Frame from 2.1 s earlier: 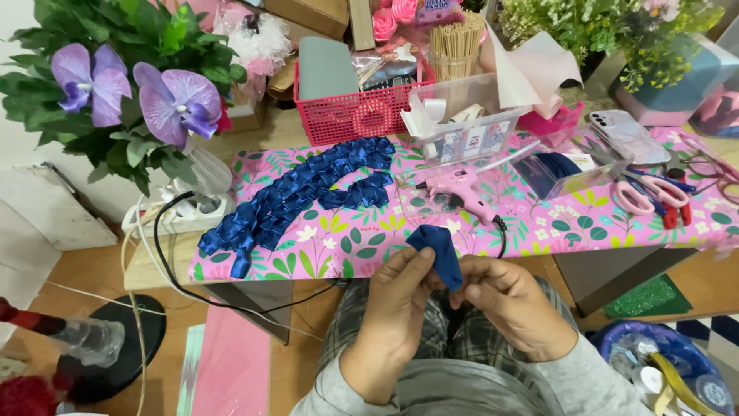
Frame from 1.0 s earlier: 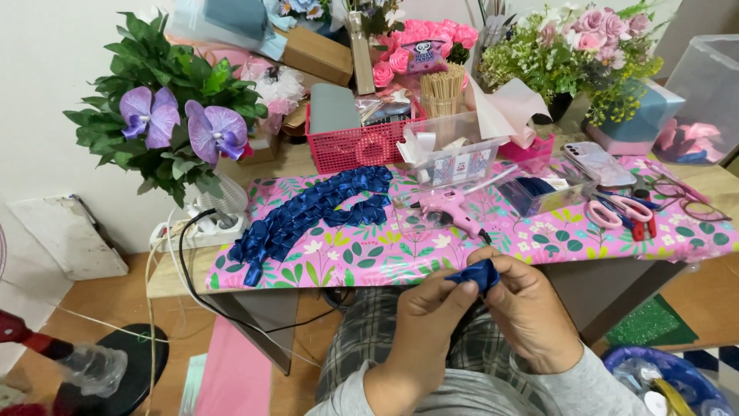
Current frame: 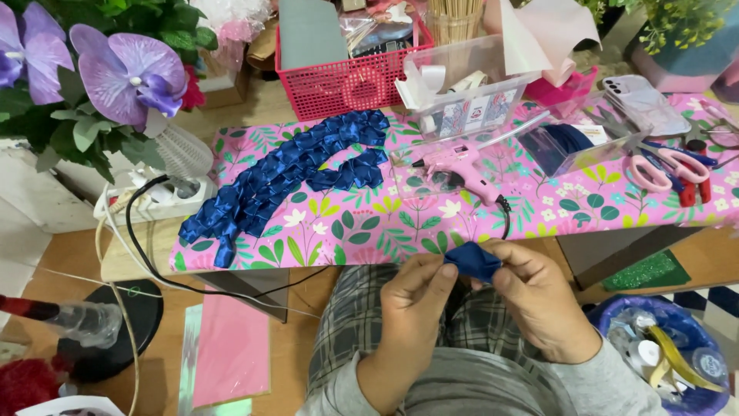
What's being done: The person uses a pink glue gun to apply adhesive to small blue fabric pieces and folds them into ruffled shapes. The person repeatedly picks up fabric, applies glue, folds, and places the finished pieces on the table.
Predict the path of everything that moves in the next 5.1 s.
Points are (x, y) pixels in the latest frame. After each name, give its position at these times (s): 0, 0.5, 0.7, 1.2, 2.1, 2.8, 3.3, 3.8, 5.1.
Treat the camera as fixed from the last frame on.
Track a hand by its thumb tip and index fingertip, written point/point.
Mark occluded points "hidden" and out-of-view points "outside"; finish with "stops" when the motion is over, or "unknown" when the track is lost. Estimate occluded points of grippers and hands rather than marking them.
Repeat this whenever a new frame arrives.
pink glue gun: (460, 164) (460, 164) (460, 164) (460, 164) (460, 164) (460, 164) (460, 164) (460, 164) (506, 217)
blue satin fabric piece: (472, 261) (472, 262) (470, 260) (447, 251) (341, 187) stops
blue satin fabric piece: hidden hidden hidden hidden (565, 142) (588, 118) (468, 238) (430, 257) (436, 215)
left hand: (452, 268)/(462, 275) (453, 269)/(450, 260) (453, 267)/(448, 259) (431, 253)/(427, 245) (316, 193)/(306, 173) (322, 188)/(317, 171) (452, 247)/(441, 215) (421, 243)/(410, 265) (428, 202)/(428, 214)
right hand: (500, 275)/(474, 257) (493, 273)/(478, 237) (481, 272)/(477, 265) (470, 267)/(457, 233) (570, 137)/(570, 121) (598, 118)/(599, 95) (467, 230)/(477, 192) (469, 212)/(469, 187) (482, 248)/(476, 236)

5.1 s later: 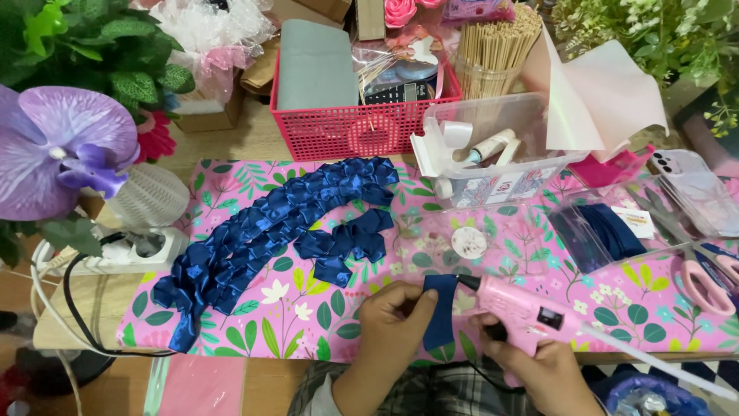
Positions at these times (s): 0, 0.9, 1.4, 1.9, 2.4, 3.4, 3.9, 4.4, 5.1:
pink glue gun: (522, 312) (509, 336) (507, 335) (507, 335) (522, 337) (549, 344) (492, 368) (493, 368) (517, 364)
blue satin fabric piece: (440, 310) (453, 313) (452, 313) (451, 313) (445, 323) (433, 308) (433, 296) (433, 297) (429, 304)
left hand: (432, 292)/(430, 306) (445, 303)/(443, 309) (445, 306)/(441, 316) (445, 307)/(443, 315) (440, 305)/(437, 318) (423, 298)/(425, 305) (420, 285)/(414, 307) (422, 289)/(414, 309) (417, 291)/(398, 324)
right hand: (489, 343)/(483, 325) (473, 348)/(480, 345) (471, 346)/(469, 329) (471, 346)/(474, 336) (480, 345)/(483, 328) (501, 348)/(538, 368) (459, 380)/(451, 347) (461, 376)/(450, 342) (477, 371)/(472, 338)

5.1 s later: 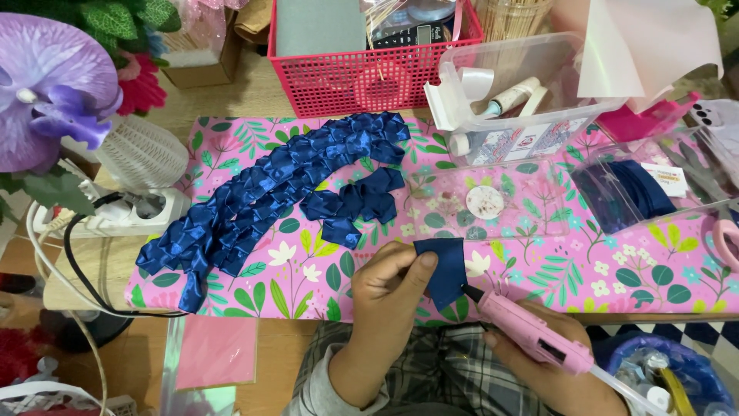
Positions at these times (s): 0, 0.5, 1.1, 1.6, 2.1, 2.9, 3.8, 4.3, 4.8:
pink glue gun: (531, 330) (527, 329) (509, 229) (489, 212) stops
blue satin fabric piece: (443, 270) (438, 273) (414, 276) (449, 289) (482, 318) (487, 371) (496, 378) (498, 399) (494, 405)
left hand: (431, 257)/(410, 291) (426, 262)/(415, 287) (398, 260)/(385, 290) (434, 270)/(426, 291) (473, 298)/(476, 297) (486, 355)/(486, 333) (501, 373)/(501, 357) (506, 390)/(501, 393) (506, 393)/(496, 402)
right hand: (489, 337)/(485, 305) (491, 337)/(484, 306) (502, 256)/(505, 236) (504, 257)/(506, 232) (506, 302)/(510, 290) (512, 358)/(503, 341) (520, 358)/(509, 343) (520, 381)/(505, 356) (511, 372)/(509, 376)

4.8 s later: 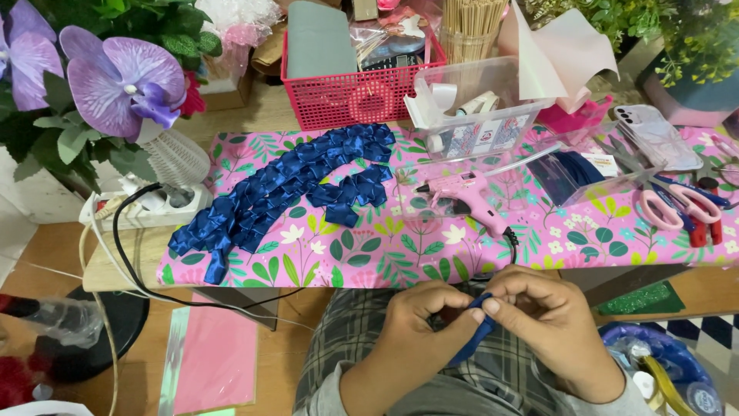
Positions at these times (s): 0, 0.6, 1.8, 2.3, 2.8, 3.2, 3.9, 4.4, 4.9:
blue satin fabric piece: (475, 326) (469, 314) (446, 328) (474, 314) (464, 302) (462, 302) (461, 310) (456, 315) (453, 299)
left hand: (482, 310)/(475, 319) (464, 305)/(471, 307) (468, 315)/(466, 318) (464, 319)/(457, 333) (446, 292)/(440, 315) (444, 295)/(432, 315) (454, 313)/(450, 327) (443, 303)/(444, 304) (432, 285)/(437, 304)
right hand: (486, 301)/(486, 306) (488, 300)/(483, 290) (474, 319)/(474, 314) (464, 316)/(462, 312) (488, 313)/(468, 311) (488, 322)/(465, 320) (462, 323)/(466, 337) (502, 314)/(466, 336) (484, 319)/(458, 317)

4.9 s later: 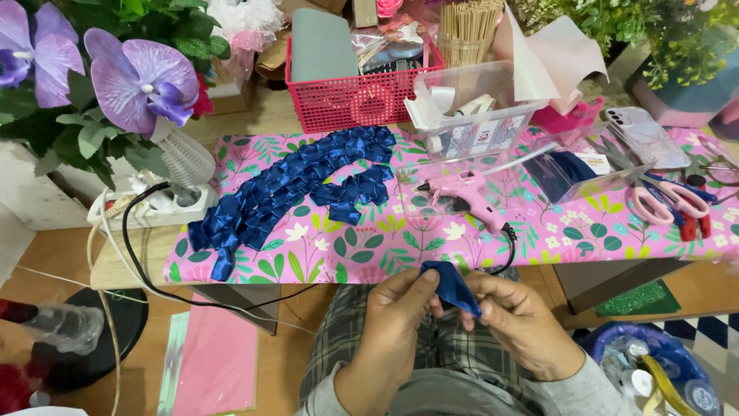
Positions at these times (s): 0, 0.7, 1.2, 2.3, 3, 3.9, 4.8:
blue satin fabric piece: (453, 287) (461, 289) (462, 290) (465, 282) (344, 197) stops
blue satin fabric piece: hidden hidden hidden hidden hidden (568, 172) (558, 160)
left hand: (433, 274)/(438, 292) (445, 282)/(451, 298) (454, 294)/(460, 303) (451, 293)/(451, 277) (340, 206)/(329, 191) (329, 202)/(324, 190) (365, 210)/(368, 196)
right hand: (482, 304)/(458, 305) (482, 309)/(465, 278) (475, 302)/(468, 306) (475, 287)/(476, 304) (575, 200)/(570, 188) (575, 168)/(569, 155) (571, 158)/(577, 151)

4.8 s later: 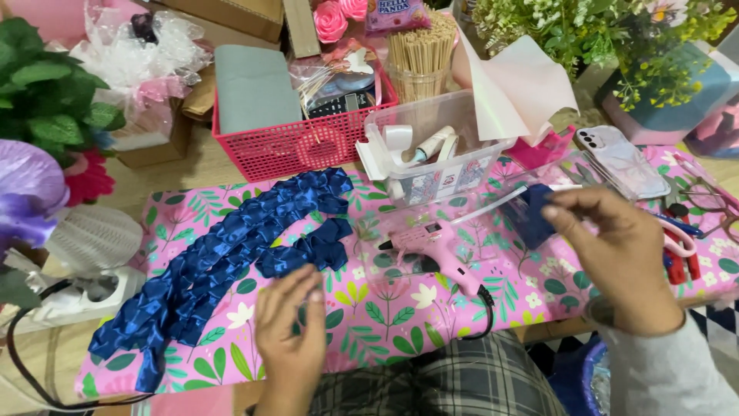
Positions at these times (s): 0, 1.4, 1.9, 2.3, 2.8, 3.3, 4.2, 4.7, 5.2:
pink glue gun: (432, 245) (468, 256) (505, 389) outside outside outside outside (502, 408) outside
blue satin fabric piece: (536, 214) (383, 365) (410, 404) outside outside outside outside outside (379, 409)
left hand: (318, 294)/(319, 277) (373, 351)/(364, 379) (399, 381)/(400, 405) outside outside outside outside outside (362, 397)/outside
right hand: (550, 212)/(556, 204) (455, 295)/(462, 266) outside/(465, 385) outside outside/(445, 406) outside/(446, 397) outside/(457, 382) (466, 415)/(461, 368) outside

